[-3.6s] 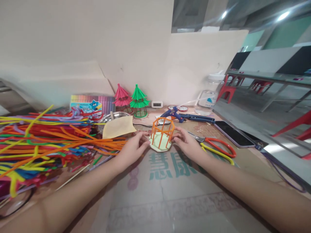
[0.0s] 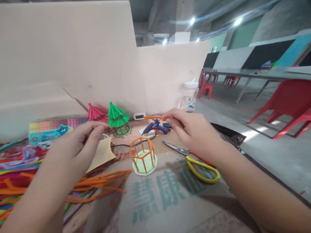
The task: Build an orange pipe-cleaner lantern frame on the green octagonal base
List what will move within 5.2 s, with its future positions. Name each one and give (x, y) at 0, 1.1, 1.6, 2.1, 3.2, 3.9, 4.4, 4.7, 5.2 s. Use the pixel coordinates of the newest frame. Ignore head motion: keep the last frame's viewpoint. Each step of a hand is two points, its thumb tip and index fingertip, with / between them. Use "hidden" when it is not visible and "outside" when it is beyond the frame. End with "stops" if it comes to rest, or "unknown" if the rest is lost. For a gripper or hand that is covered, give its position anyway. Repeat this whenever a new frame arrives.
orange pipe-cleaner lantern frame on green base: (144, 157) (144, 157) (144, 157) (144, 157) (144, 157) (144, 157) (143, 158) (144, 165) (148, 166)
long orange pipe cleaner: (163, 118) (159, 142) (152, 142) (173, 117) (169, 143) (161, 126) (158, 128) (164, 131) (164, 164)
left hand: (104, 130)/(107, 132) (102, 134)/(109, 142) unknown
right hand: (170, 120)/(164, 120) (162, 152)/(156, 154) (164, 145)/(160, 148) (181, 117)/(175, 120) (158, 143)/(158, 145) (167, 129)/(166, 130) (164, 129)/(161, 131) (164, 136)/(161, 137) (166, 156)/(159, 158)

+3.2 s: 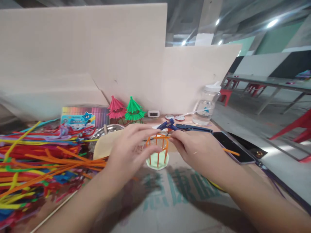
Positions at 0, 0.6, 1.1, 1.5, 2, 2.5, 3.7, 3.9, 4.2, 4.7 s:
orange pipe-cleaner lantern frame on green base: (157, 153) (157, 153) (157, 152) (158, 157) (163, 160) (163, 162) (163, 162) (163, 162) (163, 161) (162, 165)
long orange pipe cleaner: (187, 140) (183, 123) (178, 124) (184, 128) (179, 160) (186, 138) (171, 146) (176, 135) (179, 132) (188, 123)
left hand: (162, 144)/(161, 132) (178, 198)/(187, 193) (149, 143)/(154, 136) (151, 150)/(154, 152) (151, 157)/(156, 160) (145, 144)/(148, 141) (153, 146)/(154, 150) (149, 148)/(150, 146) (152, 159)/(155, 157) (154, 153)/(157, 154)
right hand: (176, 139)/(175, 141) (190, 126)/(187, 127) (184, 127)/(180, 128) (183, 133)/(180, 134) (182, 153)/(174, 154) (191, 141)/(181, 137) (181, 146)/(170, 146) (184, 137)/(180, 137) (185, 135)/(184, 137) (194, 128)/(193, 131)

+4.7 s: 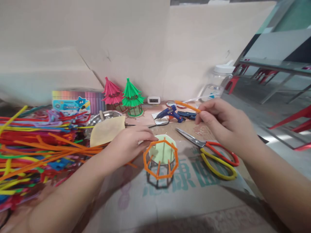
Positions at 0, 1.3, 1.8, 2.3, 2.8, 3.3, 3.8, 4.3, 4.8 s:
orange pipe-cleaner lantern frame on green base: (161, 155) (161, 161) (162, 166) (166, 155) (165, 158) (162, 157) (163, 163) (163, 163) (169, 160)
long orange pipe cleaner: (193, 109) (191, 112) (190, 114) (190, 113) (190, 115) (186, 122) (177, 142) (182, 141) (182, 141)
left hand: (152, 143)/(156, 143) (152, 144)/(157, 146) (154, 145)/(160, 148) (155, 141)/(158, 142) (156, 143)/(160, 144) (154, 145)/(156, 147) (148, 135)/(152, 135) (150, 145)/(154, 141) (155, 152)/(154, 153)
right hand: (200, 115)/(198, 118) (199, 118)/(196, 118) (199, 118)/(195, 117) (199, 118)/(195, 117) (199, 119)/(194, 118) (194, 126)/(192, 128) (187, 146)/(185, 146) (191, 146)/(188, 145) (192, 145)/(188, 146)

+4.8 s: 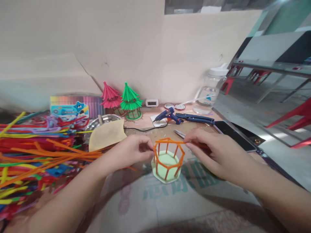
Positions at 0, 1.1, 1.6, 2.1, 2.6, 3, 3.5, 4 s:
long orange pipe cleaner: (180, 142) (182, 150) stops
left hand: (154, 154)/(153, 155) (161, 149)/(155, 160) stops
right hand: (190, 146)/(186, 147) (190, 153)/(185, 152) (194, 149)/(191, 151) (193, 149)/(191, 152) (193, 150)/(190, 153) (190, 152)/(190, 154) (189, 152)/(189, 154) (188, 151)/(188, 152)

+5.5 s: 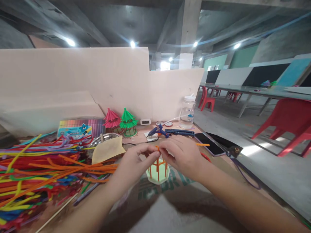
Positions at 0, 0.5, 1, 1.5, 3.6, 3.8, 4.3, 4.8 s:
orange pipe-cleaner lantern frame on green base: (158, 168) (158, 168) (158, 168) (158, 168) (158, 168) (158, 168) (156, 163) (151, 159)
long orange pipe cleaner: (180, 146) (144, 124) (141, 121) (157, 126) (157, 143) stops
short orange pipe-cleaner piece: hidden hidden hidden hidden (132, 144) (137, 155) (142, 164) (137, 165)
scissors with red and yellow handles: (199, 155) (188, 158) (193, 148) (170, 139) (164, 147) stops
blue hot glue gun: (158, 131) (158, 131) (158, 131) hidden (158, 131) (159, 130) (162, 127) (178, 134)
left hand: (160, 151)/(160, 155) (137, 134)/(136, 139) (135, 129)/(135, 134) (152, 128)/(152, 134) (140, 148)/(139, 148) (141, 160)/(145, 156) (143, 164)/(148, 164) (136, 162)/(141, 161)
right hand: (162, 149)/(161, 150) (192, 163)/(186, 157) (189, 154)/(183, 143) (170, 142)/(160, 139) (167, 137)/(165, 132) (163, 137)/(162, 131) (163, 132)/(165, 132) (171, 143)/(174, 146)

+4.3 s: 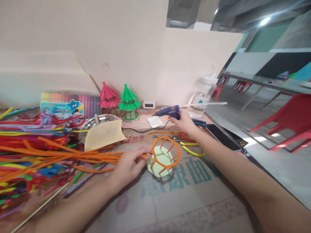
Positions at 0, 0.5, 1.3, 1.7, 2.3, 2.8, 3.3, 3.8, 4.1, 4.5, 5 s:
orange pipe-cleaner lantern frame on green base: (164, 157) (158, 152) (158, 152) (158, 151) (158, 151) (159, 151) (156, 150) (152, 147) stops
short orange pipe-cleaner piece: (145, 156) (139, 157) (141, 158) (141, 158) (141, 158) (141, 159) (138, 154) (133, 149) stops
blue hot glue gun: (169, 113) (198, 125) (189, 147) (189, 148) (188, 147) (188, 147) (195, 137) (197, 134) stops
left hand: (147, 156)/(152, 156) (138, 153)/(144, 152) (138, 156)/(146, 153) (139, 155)/(146, 154) (140, 155)/(146, 155) (139, 156)/(146, 154) (133, 155)/(143, 149) (133, 149)/(139, 146) stops
right hand: (170, 118)/(171, 118) (187, 136)/(187, 139) (181, 161)/(187, 155) (180, 162)/(186, 155) (180, 161)/(187, 154) (178, 161)/(187, 155) (194, 148)/(189, 145) (199, 143)/(196, 142) (191, 144)/(196, 143) stops

